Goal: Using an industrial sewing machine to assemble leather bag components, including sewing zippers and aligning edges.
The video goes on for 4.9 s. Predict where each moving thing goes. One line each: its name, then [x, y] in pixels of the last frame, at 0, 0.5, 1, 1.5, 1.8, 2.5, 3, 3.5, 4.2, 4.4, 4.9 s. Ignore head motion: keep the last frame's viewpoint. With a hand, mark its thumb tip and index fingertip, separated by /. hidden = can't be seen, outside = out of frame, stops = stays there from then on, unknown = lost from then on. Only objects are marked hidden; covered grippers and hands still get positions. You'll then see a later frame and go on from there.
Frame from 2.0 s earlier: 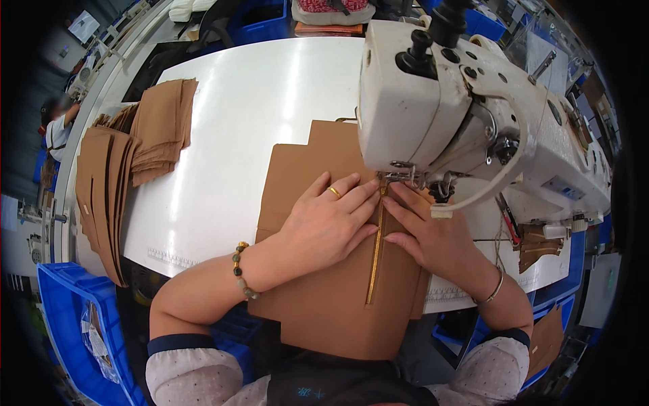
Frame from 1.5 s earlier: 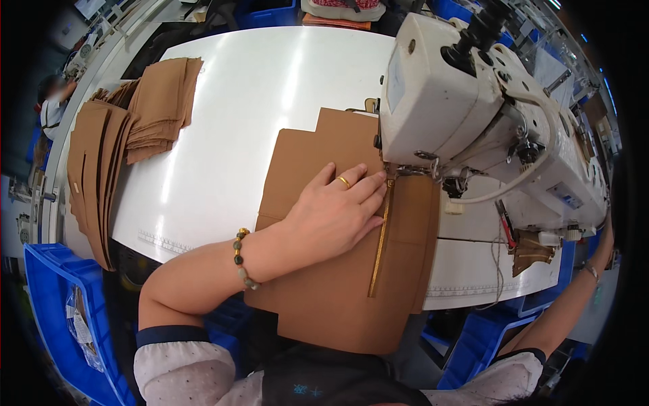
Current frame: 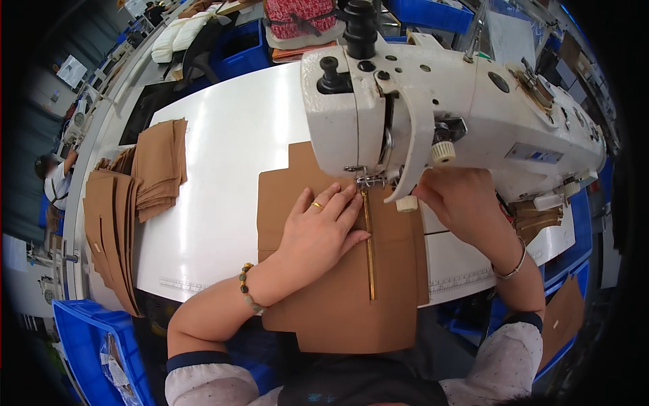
brown leather panel with gold zipper: [343, 247] [342, 248] [340, 245] [342, 245] [341, 245] [341, 238] [341, 236] [339, 234] stops
left hand: [361, 234]/[357, 196] [361, 236]/[357, 198] [363, 234]/[357, 202] [364, 236]/[355, 201] [362, 238]/[355, 203] [357, 228]/[362, 192] [358, 226]/[354, 196] [362, 321]/[364, 281] [341, 278]/[331, 292] [338, 276]/[331, 289] [342, 284]/[336, 286]
right hand: [414, 194]/[429, 190] [418, 167]/[413, 166] [374, 234]/[367, 204] [374, 233]/[369, 199] [374, 236]/[368, 203] [373, 231]/[375, 204] [374, 226]/[385, 208] [401, 253]/[410, 236] [382, 298]/[374, 287] [384, 298]/[377, 287] [385, 301]/[379, 291]

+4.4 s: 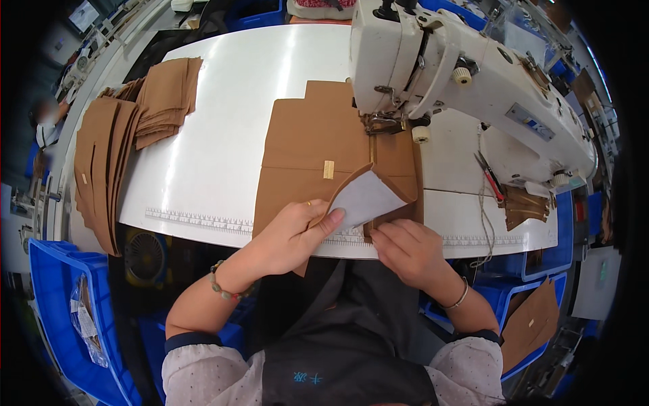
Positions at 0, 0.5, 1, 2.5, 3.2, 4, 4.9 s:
brown leather panel with gold zipper: [342, 171] [342, 170] [342, 174] [344, 175] [344, 172] [347, 142] [328, 120]
left hand: [342, 210]/[329, 230] [345, 219]/[335, 227] [344, 267]/[366, 235] [361, 308]/[357, 243] [357, 243]/[364, 183] [361, 206]/[360, 150] [364, 178]/[362, 148]
right hand: [379, 249]/[375, 234] [379, 253]/[376, 239] [372, 269]/[370, 252] [372, 259]/[372, 236] [381, 259]/[372, 234] [375, 220]/[373, 191] [370, 194]/[371, 167]

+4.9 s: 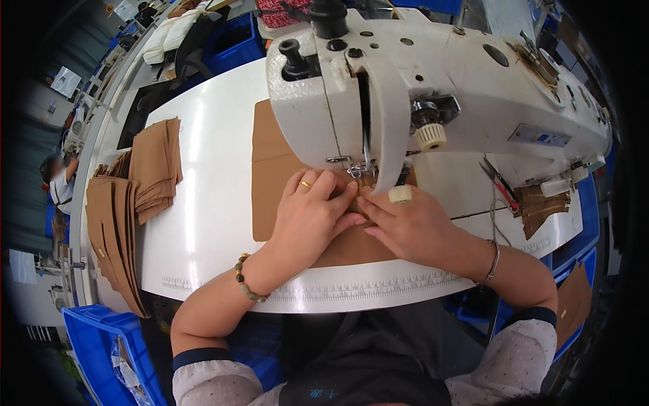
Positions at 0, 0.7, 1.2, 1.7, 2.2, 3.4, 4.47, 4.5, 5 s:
brown leather panel with gold zipper: [309, 167] [296, 150] [307, 143] [296, 142] [301, 139] [314, 140] [312, 139] [312, 139] [423, 183]
left hand: [359, 222]/[352, 189] [361, 227]/[352, 192] [363, 231]/[356, 195] [364, 224]/[355, 188] [362, 222]/[354, 185] [370, 223]/[359, 184] [400, 216]/[396, 187] [394, 215]/[394, 186] [310, 220]/[334, 209]
right hand: [369, 236]/[365, 209] [374, 236]/[370, 196] [395, 203]/[383, 184] [375, 219]/[369, 189] [376, 220]/[368, 189] unknown

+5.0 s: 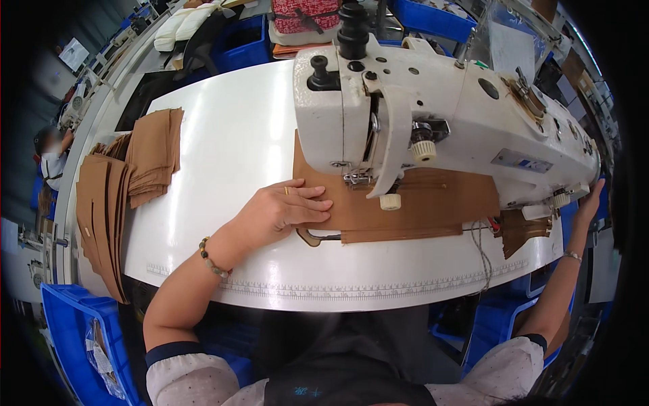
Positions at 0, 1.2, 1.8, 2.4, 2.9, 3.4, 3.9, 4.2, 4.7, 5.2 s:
brown leather panel with gold zipper: [411, 198] [409, 195] [414, 200] [416, 205] [407, 200] [376, 192] [373, 192] [374, 192] [374, 195] [369, 184]
sewing machine handwheel: [596, 167] [595, 166] [598, 163] [598, 163] hidden hidden hidden hidden hidden [602, 152]
left hand: [300, 222]/[324, 215] [353, 219]/[373, 192] [358, 226]/[375, 198] [345, 236]/[362, 210] [341, 228]/[349, 205] [321, 215]/[327, 210] [322, 228]/[333, 210] [317, 223]/[330, 203] [332, 223]/[344, 195] [341, 219]/[349, 191]
right hand: [598, 176]/[589, 168] [596, 175]/[594, 173] [432, 315]/[436, 286] [448, 231]/[452, 207] [493, 287]/[496, 258] [399, 225]/[398, 206] [382, 233]/[365, 203] [392, 222]/[378, 198] [395, 237]/[397, 199] [608, 143]/[602, 142]

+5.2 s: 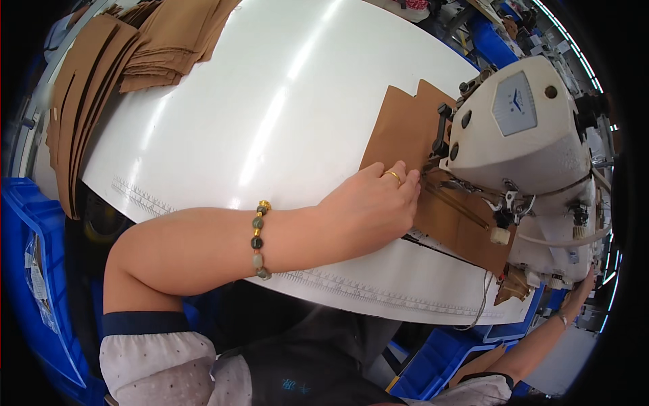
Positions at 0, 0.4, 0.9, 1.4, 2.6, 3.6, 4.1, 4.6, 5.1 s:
brown leather panel with gold zipper: [436, 188] [437, 187] [440, 186] [440, 186] [468, 216] [469, 215] [463, 215] [463, 219] [457, 215]
sewing machine handwheel: [588, 266] [578, 280] [577, 280] [566, 280] hidden hidden hidden [583, 274] [584, 274]
right hand: [596, 263]/[592, 258] [583, 279]/[581, 271] [586, 280]/[580, 273] [565, 279]/[568, 274] [410, 222]/[416, 208] [414, 218]/[422, 206] unknown

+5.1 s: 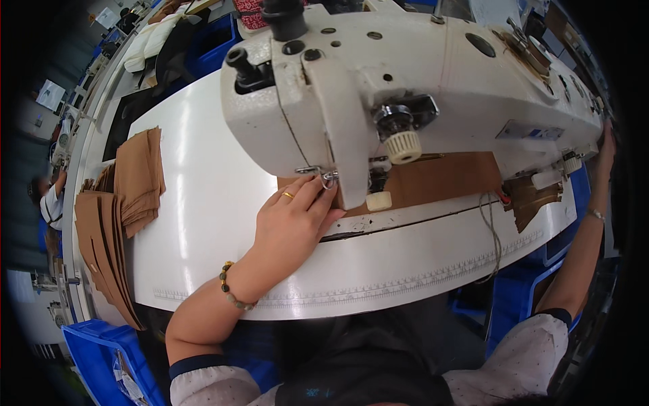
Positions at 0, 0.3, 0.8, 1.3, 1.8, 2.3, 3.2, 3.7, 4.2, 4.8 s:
brown leather panel with gold zipper: [406, 178] [403, 176] [405, 169] [378, 242] [385, 243] [385, 243] [383, 241] [383, 233] stops
left hand: [337, 215]/[329, 191] [335, 212]/[326, 194] [417, 195]/[405, 162] [348, 264]/[353, 245] [333, 237]/[326, 191] [341, 250]/[330, 197] [347, 245]/[336, 196] [343, 240]/[335, 188] [346, 239]/[334, 187] [301, 248]/[293, 227]
right hand: [604, 122]/[595, 119] [597, 137]/[587, 126] [599, 152]/[594, 144] [406, 231]/[413, 208] [355, 255]/[362, 210] [359, 256]/[363, 210] [363, 254]/[353, 197] [361, 250]/[352, 196] [361, 255]/[363, 188] [388, 326]/[362, 299]

